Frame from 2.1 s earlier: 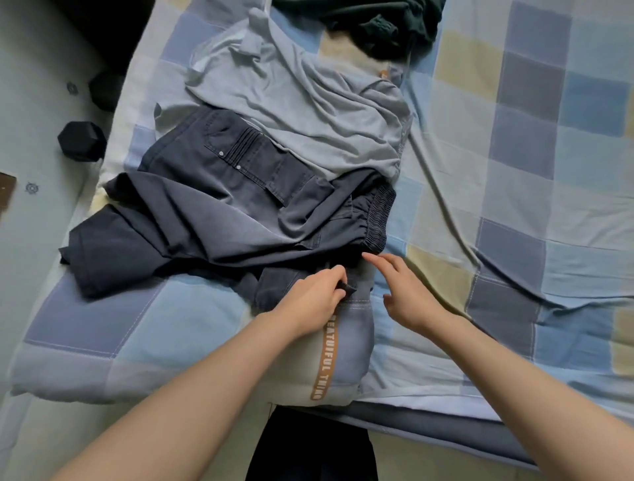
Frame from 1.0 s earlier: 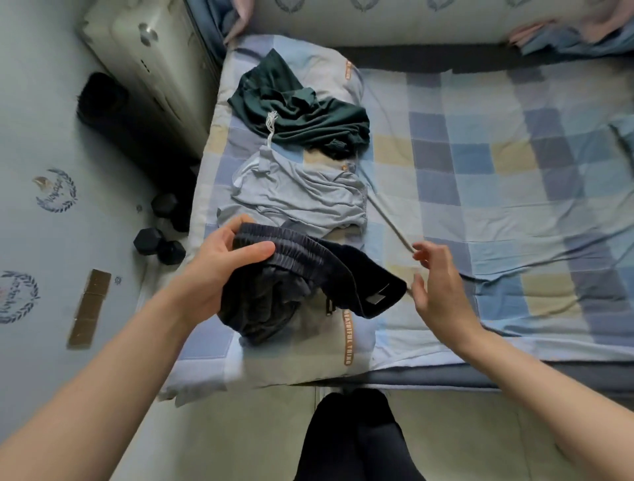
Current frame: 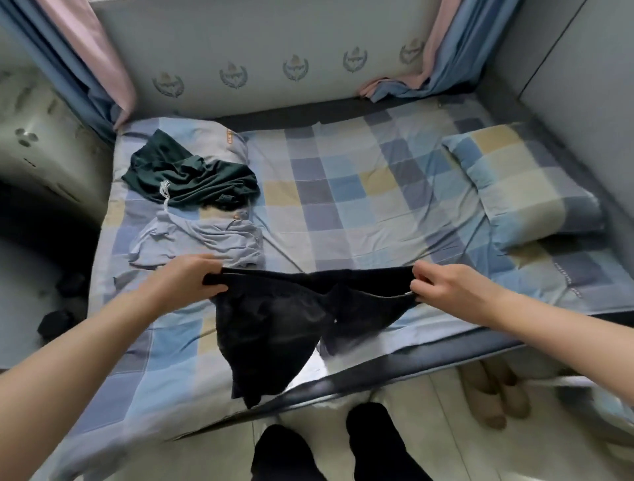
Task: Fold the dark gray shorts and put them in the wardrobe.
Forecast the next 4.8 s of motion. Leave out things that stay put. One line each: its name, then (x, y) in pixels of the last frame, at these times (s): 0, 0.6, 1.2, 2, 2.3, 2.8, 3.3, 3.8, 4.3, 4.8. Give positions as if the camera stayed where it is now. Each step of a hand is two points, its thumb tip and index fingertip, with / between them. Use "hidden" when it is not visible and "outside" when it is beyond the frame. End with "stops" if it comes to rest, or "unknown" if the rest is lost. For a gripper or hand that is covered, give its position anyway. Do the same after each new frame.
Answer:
dark gray cargo shorts: (302, 312) (423, 302) (387, 281) (376, 287) (373, 299) (358, 275) (355, 277) (359, 274) (357, 278) (359, 270)
left hand: (223, 290)/(209, 286) (316, 292)/(328, 295) (311, 280)/(310, 267) (320, 250)/(315, 246) (317, 267)/(312, 262) (316, 238)/(308, 223) (387, 313)/(387, 290) (399, 309)/(393, 302) (447, 287)/(445, 279) (425, 290)/(424, 285)
right hand: (427, 286)/(433, 290) (498, 246)/(496, 206) (479, 253)/(482, 249) (425, 223)/(427, 219) (414, 238)/(413, 236) (396, 209)/(402, 205) (427, 287)/(429, 288) (464, 296)/(462, 300) (418, 240)/(418, 239) (396, 225)/(397, 230)

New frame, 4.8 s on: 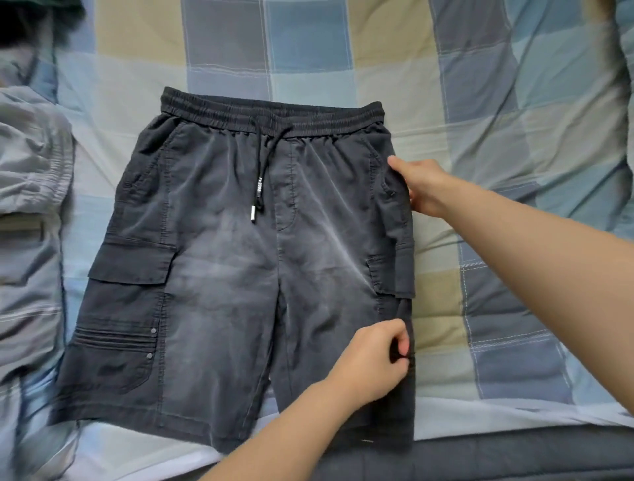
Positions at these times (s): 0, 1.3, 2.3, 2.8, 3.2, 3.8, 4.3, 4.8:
dark gray cargo shorts: (260, 270) (160, 271) (179, 277) (201, 271) (196, 271) (200, 275) (203, 275) (192, 273)
left hand: (401, 360)/(403, 354) (58, 384)/(43, 388) (96, 342)/(102, 333) (111, 361)/(119, 354) (95, 385)/(108, 385) (178, 360)/(164, 309) (224, 379)/(217, 329) (249, 347)/(239, 340)
right hand: (385, 159)/(385, 174) (124, 120)/(128, 127) (254, 296)/(253, 318) (318, 307)/(321, 309) (250, 387)/(260, 370) (313, 285)/(311, 298) (295, 305)/(306, 310) (256, 324)/(244, 319)

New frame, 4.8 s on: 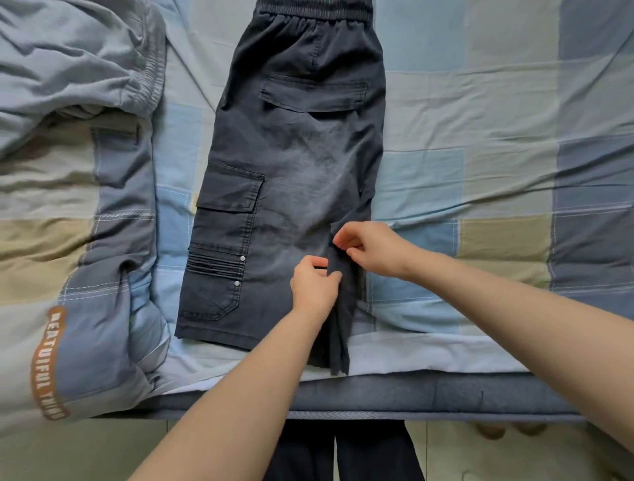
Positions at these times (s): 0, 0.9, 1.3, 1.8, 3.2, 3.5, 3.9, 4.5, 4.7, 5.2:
dark gray cargo shorts: (289, 193) (289, 190) (295, 131) (296, 133) (308, 228) (307, 204) (302, 210) (304, 213) (315, 220) (578, 362)
left hand: (338, 273)/(328, 265) (188, 253)/(243, 251) (215, 174)/(219, 190) (204, 203)/(201, 179) (225, 245)/(241, 246) (237, 250)/(243, 248) (229, 238)/(225, 235) (225, 211)/(209, 200) (227, 213)/(209, 200) (138, 296)/(39, 184)
right hand: (353, 249)/(337, 244) (355, 284)/(314, 268) (377, 196)/(370, 207) (367, 231)/(371, 235) (399, 241)/(394, 229) (384, 192)/(380, 192) (397, 193)/(410, 190) (384, 201)/(394, 182) (407, 198)/(413, 173) outside

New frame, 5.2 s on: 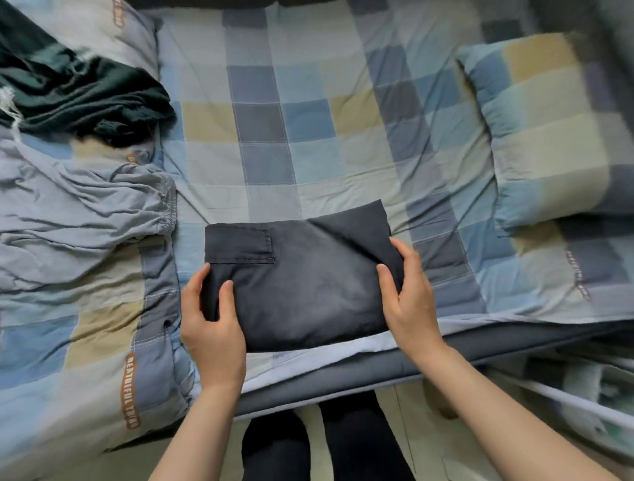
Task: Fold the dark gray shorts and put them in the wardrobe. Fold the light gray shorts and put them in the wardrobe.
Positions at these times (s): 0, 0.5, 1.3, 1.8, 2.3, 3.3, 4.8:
dark gray cargo shorts: (302, 281) (365, 454) hidden hidden hidden hidden hidden
left hand: (225, 283)/(209, 267) (260, 384)/(257, 356) unknown
right hand: (382, 266)/(390, 238) outside/(535, 479) unknown

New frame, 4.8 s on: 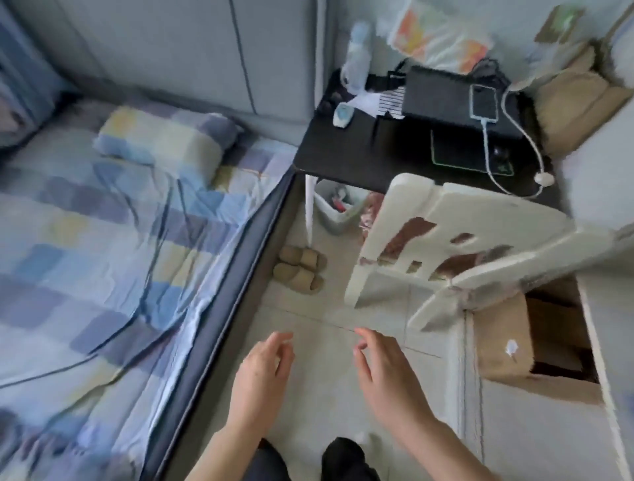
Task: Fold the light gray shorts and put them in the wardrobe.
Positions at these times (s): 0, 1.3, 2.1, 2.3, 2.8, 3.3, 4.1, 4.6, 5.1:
left hand: (288, 346)/(293, 336) outside outside outside outside outside outside outside outside
right hand: (355, 348)/(353, 325) outside outside outside outside outside outside outside outside

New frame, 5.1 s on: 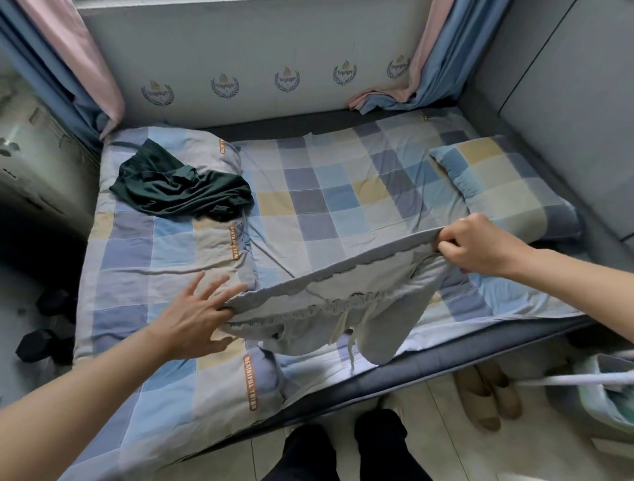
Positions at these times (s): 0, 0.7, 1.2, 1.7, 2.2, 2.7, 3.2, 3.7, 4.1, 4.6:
light gray drawstring shorts: (337, 303) (457, 299) (479, 274) (454, 271) (456, 317) (384, 308) (369, 306) (362, 293) (360, 299) (365, 295)
left hand: (225, 342)/(219, 328) (343, 284)/(327, 282) (362, 283)/(366, 278) (336, 243)/(343, 228) (348, 334)/(342, 334) (311, 273)/(309, 274) (293, 260)/(293, 259) (367, 320)/(371, 321) (383, 353)/(381, 355) (361, 279)/(364, 278)
right hand: (447, 239)/(460, 254) (555, 262)/(546, 253) (561, 238)/(575, 231) (532, 212)/(524, 192) (532, 264)/(514, 269) (419, 237)/(417, 240) (394, 229)/(391, 230) (377, 293)/(365, 291) (382, 320)/(364, 317) (381, 323)/(364, 317)

